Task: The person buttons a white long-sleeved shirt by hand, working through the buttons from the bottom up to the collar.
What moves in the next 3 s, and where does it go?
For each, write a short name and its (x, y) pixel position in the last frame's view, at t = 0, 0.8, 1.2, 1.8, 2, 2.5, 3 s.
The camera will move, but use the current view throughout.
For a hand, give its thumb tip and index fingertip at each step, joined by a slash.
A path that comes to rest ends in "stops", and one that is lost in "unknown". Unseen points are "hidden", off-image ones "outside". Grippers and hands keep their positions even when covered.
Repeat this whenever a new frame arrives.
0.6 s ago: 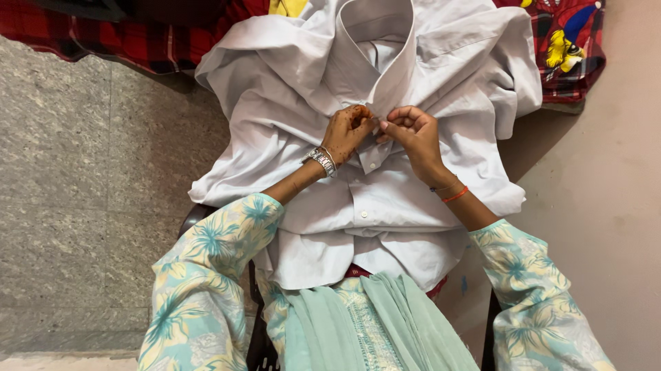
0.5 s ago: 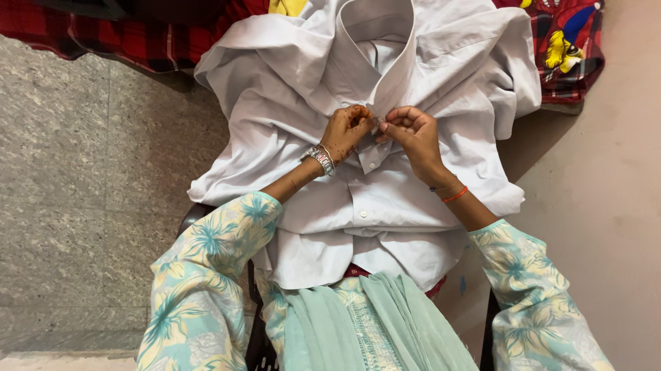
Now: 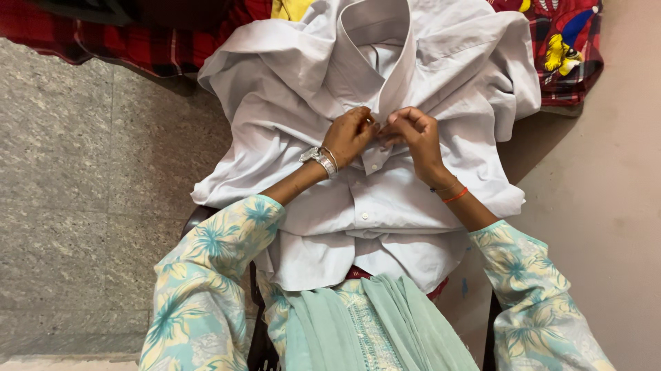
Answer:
left hand: (377, 125)/(371, 118) (383, 135)/(379, 116) (352, 99)/(352, 104) (364, 105)/(367, 102) (350, 92)/(355, 95) (362, 95)/(355, 91) (341, 76)/(343, 44)
right hand: (395, 119)/(389, 120) (405, 114)/(419, 101) (379, 152)/(375, 148) (446, 101)/(443, 95) (430, 112)/(426, 101) (437, 104)/(446, 88) (443, 86)/(447, 76)

